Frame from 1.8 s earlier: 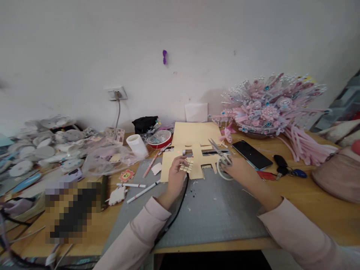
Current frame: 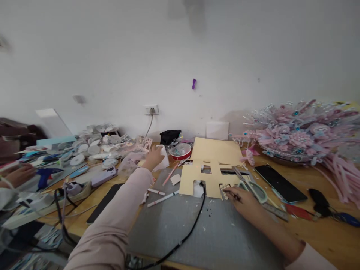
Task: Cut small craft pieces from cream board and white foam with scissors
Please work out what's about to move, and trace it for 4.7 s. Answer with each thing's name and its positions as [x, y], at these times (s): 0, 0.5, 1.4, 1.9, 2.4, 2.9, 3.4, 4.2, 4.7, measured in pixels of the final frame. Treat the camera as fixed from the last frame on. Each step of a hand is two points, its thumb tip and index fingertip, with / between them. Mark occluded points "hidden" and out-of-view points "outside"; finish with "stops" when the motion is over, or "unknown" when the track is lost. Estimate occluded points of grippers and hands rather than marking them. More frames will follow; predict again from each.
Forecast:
small cream lattice piece: [225, 193] [223, 199] [221, 196] [225, 191] [234, 192] [233, 186] [232, 180] [235, 183] [244, 170]
thin white foam sheet: [198, 191] [198, 191] [197, 175] [206, 175] [220, 186] [217, 186] [215, 192] [221, 192] [225, 199]
left hand: [162, 156]/[162, 147] [186, 170]/[183, 167] [191, 174]/[192, 173] [203, 168]/[196, 166] [215, 187]/[210, 179] [205, 176]/[210, 180] [213, 184]/[211, 180] [213, 184]/[211, 181] [222, 201]/[214, 187]
right hand: [225, 194]/[219, 193] [221, 203]/[216, 195] [221, 204]/[215, 192] [226, 188]/[221, 184] [227, 188]/[225, 189] [232, 191]/[226, 193] [234, 184]/[227, 182] [232, 190]/[226, 187] [244, 180]/[239, 168]

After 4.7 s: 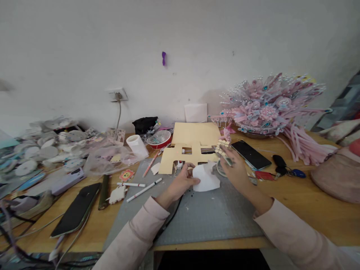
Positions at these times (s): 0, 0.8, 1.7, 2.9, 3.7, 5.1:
small cream lattice piece: [222, 148] [200, 171] [198, 172] [197, 168] [196, 170] [189, 166]
thin white foam sheet: [205, 178] [195, 170] [199, 169] [199, 165] [202, 165] [195, 165]
left hand: [202, 181]/[194, 169] [199, 177]/[199, 163] [201, 183]/[200, 161] [198, 174]/[196, 159] [198, 175]/[199, 164] [188, 171]/[190, 159]
right hand: [221, 157]/[217, 147] [203, 175]/[198, 168] [202, 176]/[195, 170] [200, 173]/[200, 174] [200, 174]/[202, 174] [222, 157]/[225, 161]

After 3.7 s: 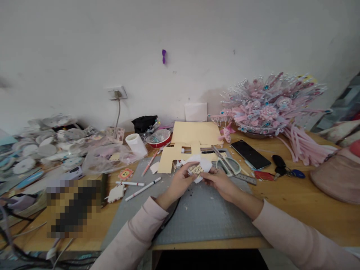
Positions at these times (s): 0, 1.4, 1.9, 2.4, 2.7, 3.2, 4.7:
white-handled scissors: [226, 162] [226, 160] [212, 162] [204, 174] stops
small cream lattice piece: [195, 170] [188, 165] [186, 162] [175, 158] [179, 159] stops
thin white foam sheet: [201, 165] [194, 164] [192, 163] [178, 155] [182, 157] stops
left hand: [197, 175]/[199, 163] [187, 170]/[190, 158] [185, 167]/[184, 155] [176, 160]/[172, 149] [180, 164]/[178, 151] stops
right hand: [199, 174]/[202, 173] [221, 156]/[224, 160] [214, 158]/[208, 165] [208, 170]/[204, 178] [206, 172]/[202, 179] [204, 173]/[200, 178] [204, 175]/[201, 179]

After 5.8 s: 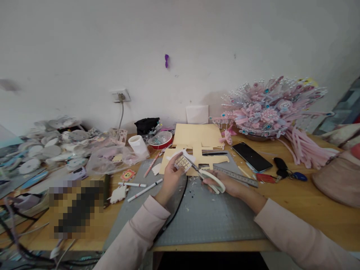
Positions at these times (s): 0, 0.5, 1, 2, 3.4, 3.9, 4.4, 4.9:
small cream lattice piece: [182, 163] [182, 162] [182, 162] [185, 164] hidden hidden [186, 166] [183, 171]
right hand: [203, 181]/[204, 181] [201, 184]/[204, 181] [201, 184]/[203, 181] [204, 178]/[205, 179] [201, 182]/[203, 180] [201, 182]/[204, 181] [205, 179]/[206, 181] [211, 178]/[207, 181]

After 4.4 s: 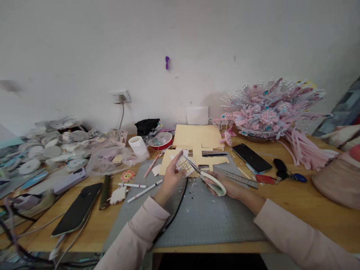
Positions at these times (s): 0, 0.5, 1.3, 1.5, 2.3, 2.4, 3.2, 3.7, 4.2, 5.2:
white-handled scissors: [205, 177] [209, 177] [210, 182] stops
small cream lattice piece: [186, 167] [183, 172] [180, 181] [180, 182] [180, 182] [180, 182] [180, 183] [179, 183] [180, 185] [182, 186]
thin white foam sheet: [186, 162] [187, 166] [188, 180] [189, 181] stops
left hand: [187, 170]/[183, 152] [184, 177]/[188, 156] [178, 185]/[190, 166] [178, 186]/[190, 167] [176, 187]/[190, 167] [175, 188]/[190, 166] [177, 188]/[190, 167] [177, 189]/[190, 167] [179, 191]/[191, 168] [182, 192]/[193, 169]
right hand: [205, 180]/[206, 182] [211, 179]/[208, 182] [210, 184]/[210, 186] [209, 184]/[209, 187] [208, 184]/[208, 188] [208, 184]/[208, 188] [207, 186]/[207, 188] stops

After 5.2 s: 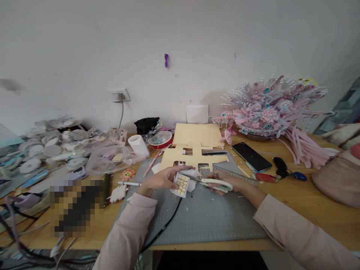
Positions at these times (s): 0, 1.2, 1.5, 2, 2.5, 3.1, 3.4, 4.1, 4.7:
white-handled scissors: [209, 182] [209, 180] [210, 174] [207, 173] [204, 179] [207, 173] [208, 171] [207, 172] [209, 170]
small cream lattice piece: [181, 184] [181, 181] [181, 170] [196, 174] [196, 184] [200, 184] [200, 182] [199, 182] [198, 174]
thin white foam sheet: [190, 181] [189, 178] [184, 179] [196, 179] [196, 189] [202, 190] [202, 188] [202, 188] [199, 181]
left hand: [181, 191]/[192, 168] [180, 186]/[190, 162] [181, 174]/[182, 148] [200, 178]/[188, 151] [200, 176]/[197, 163] [203, 186]/[202, 184] [202, 183]/[200, 183] [203, 186]/[200, 183] [202, 177]/[198, 174]
right hand: [206, 187]/[208, 188] [209, 184]/[209, 185] [215, 178]/[208, 178] [197, 179]/[203, 174] [197, 185]/[202, 176] [199, 180]/[206, 173] [199, 178]/[205, 172] [199, 179]/[205, 173] [200, 176]/[205, 170]

